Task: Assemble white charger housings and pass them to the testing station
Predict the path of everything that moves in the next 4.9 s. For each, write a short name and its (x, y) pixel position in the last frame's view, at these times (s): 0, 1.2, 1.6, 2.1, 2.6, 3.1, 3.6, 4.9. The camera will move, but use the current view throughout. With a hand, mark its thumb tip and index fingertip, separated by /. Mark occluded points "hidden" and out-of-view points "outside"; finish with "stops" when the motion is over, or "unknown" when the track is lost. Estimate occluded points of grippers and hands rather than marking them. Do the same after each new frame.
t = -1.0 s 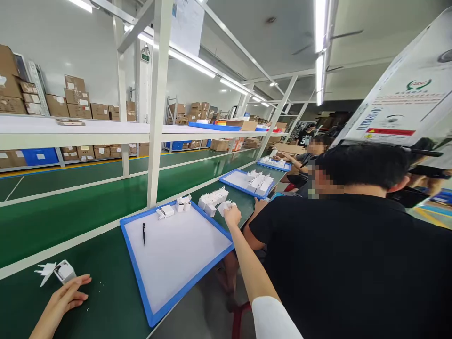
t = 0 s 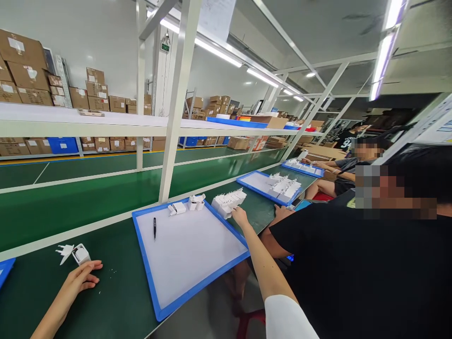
white charger with plug cover: (177, 208) (114, 269) (107, 288) (113, 274) (108, 274) (110, 268) (112, 271) (114, 266)
left hand: (98, 258)/(101, 261) (107, 293)/(103, 256) (95, 290)/(82, 265) (104, 286)/(105, 265) (103, 287)/(97, 254) (89, 273)/(96, 255) (88, 285)/(92, 253) (106, 277)/(99, 253)
right hand: (229, 208)/(232, 207) (105, 273)/(107, 254) (93, 290)/(89, 265) (102, 275)/(99, 274) (98, 280)/(94, 276) (103, 274)/(94, 268) (99, 276)/(99, 262) (105, 257)/(108, 257)

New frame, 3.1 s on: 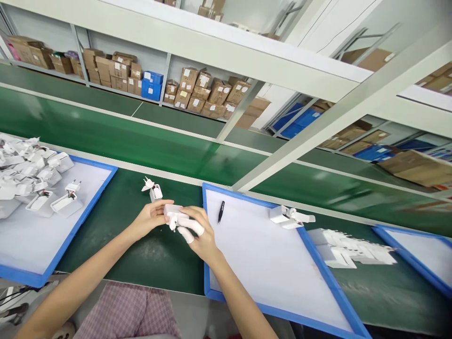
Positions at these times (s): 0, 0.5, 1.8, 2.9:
left hand: (171, 217)/(174, 203) (168, 226)/(175, 201) (180, 228)/(179, 204) (173, 229)/(172, 211)
right hand: (181, 225)/(178, 217) (183, 229)/(181, 214) (185, 212)/(183, 211) (178, 218)/(179, 216)

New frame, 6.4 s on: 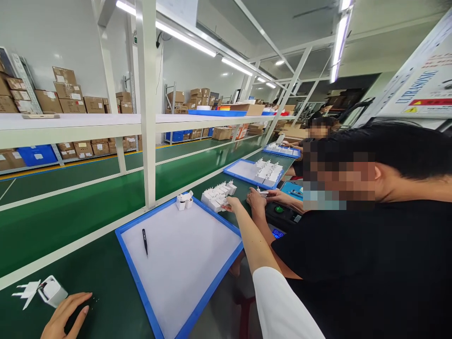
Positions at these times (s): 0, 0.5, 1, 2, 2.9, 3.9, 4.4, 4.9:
white charger with plug cover: hidden hidden (227, 203) outside outside outside outside outside

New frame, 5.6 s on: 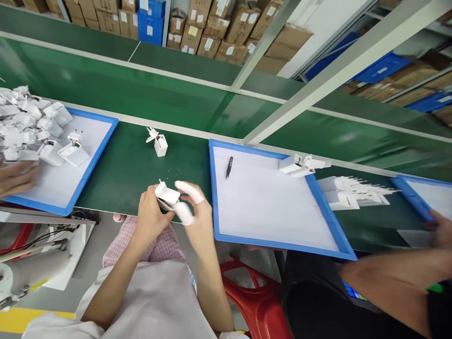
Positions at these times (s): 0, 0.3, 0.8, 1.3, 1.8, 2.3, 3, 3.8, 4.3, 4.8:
white charger with plug cover: (167, 197) (163, 200) (163, 199) (168, 196) (164, 202) (164, 204) (169, 223) (184, 234) (169, 237) (170, 198)
left hand: (172, 205)/(162, 190) (164, 208)/(162, 193) (159, 192)/(168, 195) (166, 200)/(167, 190) (163, 206)/(164, 197) (169, 208)/(154, 192) (161, 206)/(175, 197) (167, 219)/(186, 200) (172, 204)/(180, 201) (167, 199)/(168, 184)
right hand: (182, 197)/(175, 192) (168, 204)/(165, 195) (169, 205)/(163, 196) (175, 195)/(174, 194) (173, 194)/(173, 188) (177, 192)/(178, 187) (179, 215)/(188, 191) (185, 221)/(185, 219) (194, 233)/(168, 229) (175, 211)/(177, 203)

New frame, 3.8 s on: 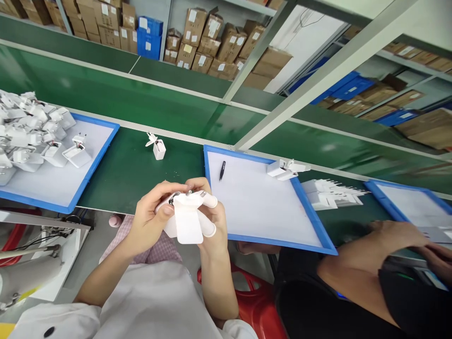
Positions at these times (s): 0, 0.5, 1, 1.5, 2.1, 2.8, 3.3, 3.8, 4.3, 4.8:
white charger with plug cover: (185, 218) (172, 220) (171, 192) (162, 198) (156, 202) (159, 203) (158, 204) (158, 205) (156, 205) (157, 201)
left hand: (172, 203)/(187, 190) (175, 193)/(181, 193) (168, 193)/(169, 181) (156, 197)/(161, 186) (156, 207)/(160, 201) (157, 198)/(162, 197) (155, 199)/(160, 197) (156, 200)/(160, 200) (157, 196)/(158, 196) (156, 197)/(153, 193)
right hand: (186, 207)/(185, 207) (194, 215)/(172, 213) (175, 204)/(177, 197) (168, 198)/(162, 193) (162, 204)/(155, 200) (164, 199)/(166, 197) (163, 208)/(159, 204) (161, 213)/(156, 201) (159, 209)/(154, 202) (157, 207)/(156, 201)

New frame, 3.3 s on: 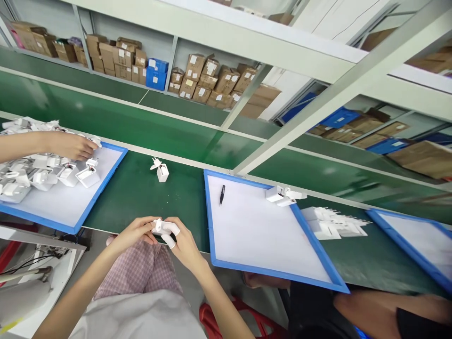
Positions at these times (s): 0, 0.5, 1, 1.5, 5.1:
white charger with plug cover: (160, 227) (160, 228) (158, 228) (159, 224) (278, 241)
right hand: (165, 232)/(162, 228) (163, 236)/(159, 224) (161, 232)/(156, 225) (159, 230)/(159, 224) (295, 249)/(285, 234)

